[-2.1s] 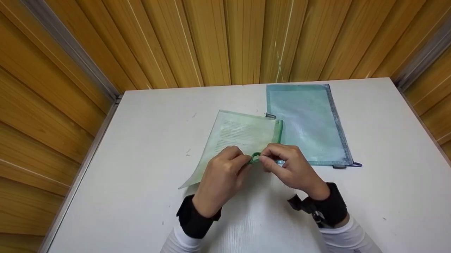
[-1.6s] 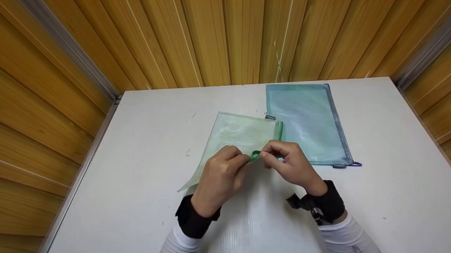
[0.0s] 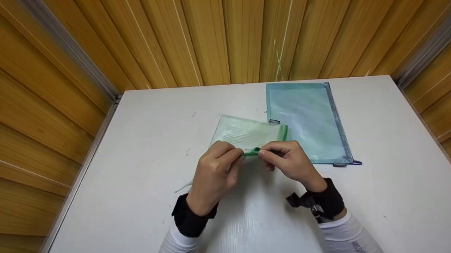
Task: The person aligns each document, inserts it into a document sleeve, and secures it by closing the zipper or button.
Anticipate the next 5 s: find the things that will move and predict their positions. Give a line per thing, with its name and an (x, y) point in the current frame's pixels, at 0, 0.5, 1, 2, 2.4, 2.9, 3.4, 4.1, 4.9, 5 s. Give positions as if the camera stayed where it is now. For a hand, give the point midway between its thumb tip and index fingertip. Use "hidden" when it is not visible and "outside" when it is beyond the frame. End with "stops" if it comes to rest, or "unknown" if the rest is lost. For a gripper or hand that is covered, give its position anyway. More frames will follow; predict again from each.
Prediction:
left hand: (247, 157) (242, 155) (241, 154) (236, 151) (234, 150) (231, 149) (230, 148) (228, 148) (226, 147) (225, 146)
right hand: (264, 158) (266, 154) (265, 154) (268, 151) (268, 149) (268, 148) (269, 148) (270, 146) stops

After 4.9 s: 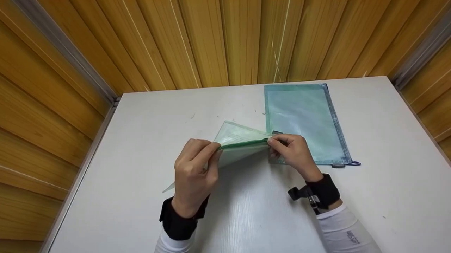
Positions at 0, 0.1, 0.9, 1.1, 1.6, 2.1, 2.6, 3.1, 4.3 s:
left hand: (225, 149) (224, 148) (221, 147) (221, 147) (221, 147) (218, 147) (218, 147) (217, 145) (212, 145)
right hand: (271, 146) (272, 146) (273, 144) (274, 144) (274, 144) (278, 143) (279, 142) (283, 141) (286, 140)

